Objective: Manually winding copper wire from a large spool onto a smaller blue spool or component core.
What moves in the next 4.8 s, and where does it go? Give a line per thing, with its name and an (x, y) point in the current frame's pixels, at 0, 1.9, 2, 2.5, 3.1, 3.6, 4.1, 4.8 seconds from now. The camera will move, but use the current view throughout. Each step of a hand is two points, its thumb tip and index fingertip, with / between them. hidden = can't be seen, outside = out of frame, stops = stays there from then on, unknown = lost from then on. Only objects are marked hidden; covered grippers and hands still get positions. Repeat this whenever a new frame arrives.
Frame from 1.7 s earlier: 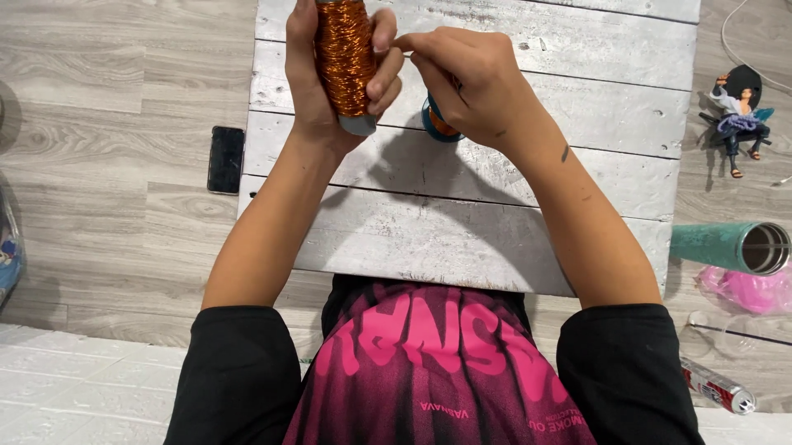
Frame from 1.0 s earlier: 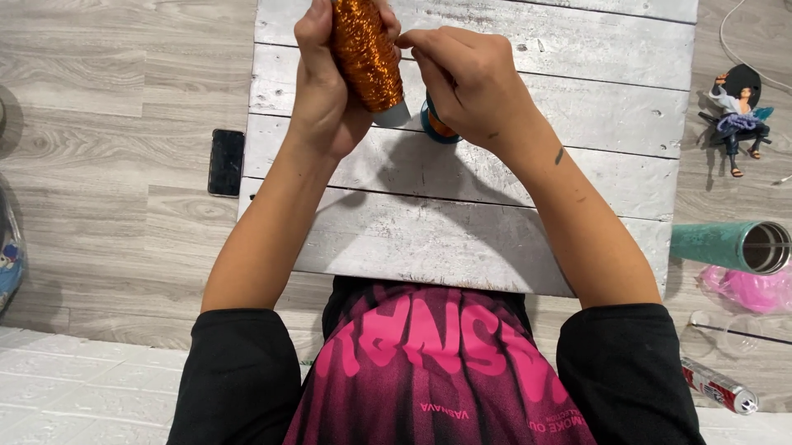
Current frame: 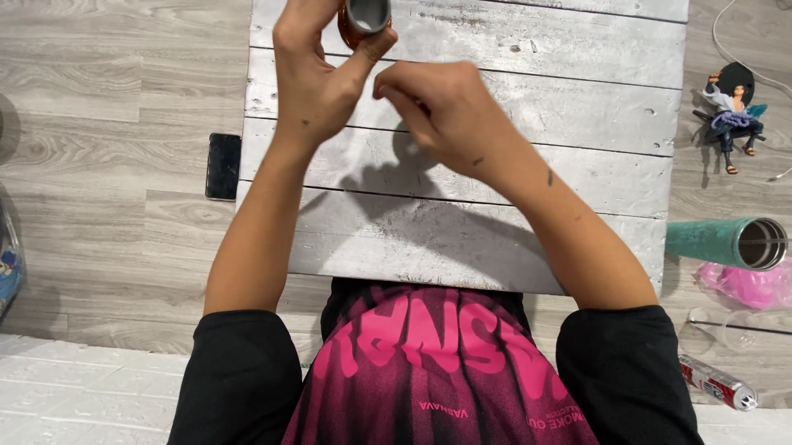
gray tube wound with copper wire: (365, 21) hidden (351, 23) (391, 72) (357, 49) (395, 138) (395, 57) (380, 71)
right hand: (391, 94)/(381, 100) (367, 125)/(362, 129) (392, 105)/(380, 106) (363, 82)/(358, 78) (438, 73)/(411, 65) (434, 8)/(420, 25) (418, 109)/(407, 114) (411, 130)/(405, 129)

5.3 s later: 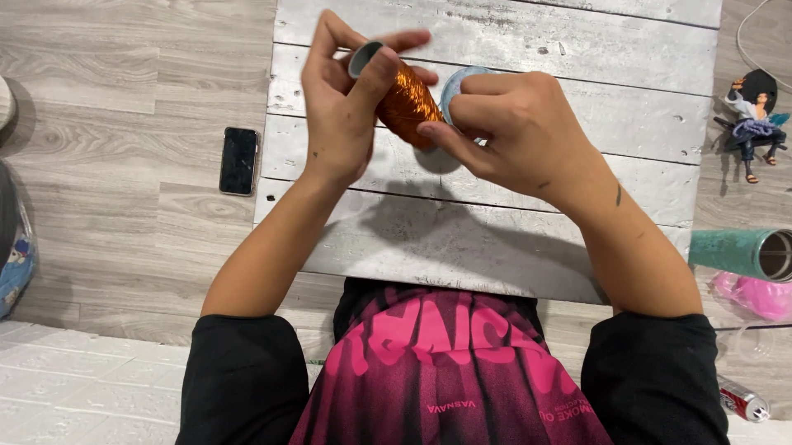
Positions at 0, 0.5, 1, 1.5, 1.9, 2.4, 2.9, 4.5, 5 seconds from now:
gray tube wound with copper wire: (401, 99) (415, 118) (413, 121) (410, 122) (409, 117) (402, 82) (404, 95) hidden (377, 133)
left hand: (389, 63)/(365, 54) (378, 81)/(431, 34) (405, 76)/(439, 38) (395, 86)/(438, 45) (388, 104)/(432, 34) (431, 119)/(422, 52) (392, 137)/(410, 61) unknown
right hand: (431, 123)/(476, 141) (446, 99)/(482, 134) (445, 99)/(487, 138) (441, 107)/(478, 143) (441, 107)/(483, 145) (458, 106)/(499, 142) (451, 122)/(470, 145) (417, 38)/(413, 33) (469, 58)/(497, 62)

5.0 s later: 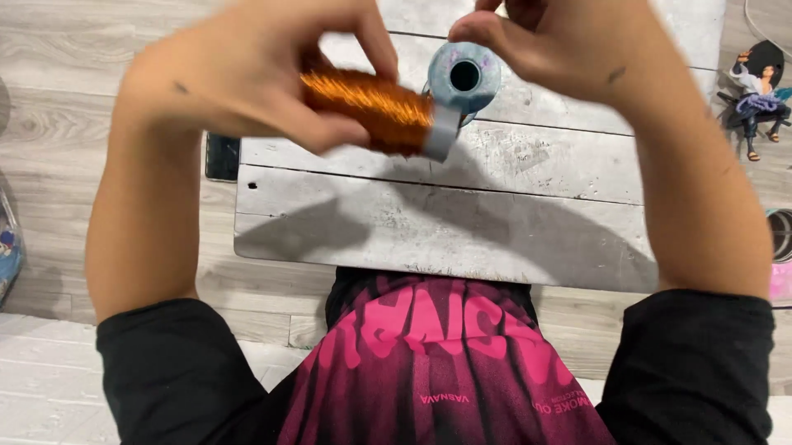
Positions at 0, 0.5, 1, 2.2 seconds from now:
gray tube wound with copper wire: (365, 111) (386, 113) (407, 114) outside
left hand: (352, 116)/(351, 51) outside (392, 144)/(400, 56) outside
right hand: (463, 27)/(493, 32) (415, 67)/(401, 72) (432, 78)/(457, 65) outside/(476, 11)

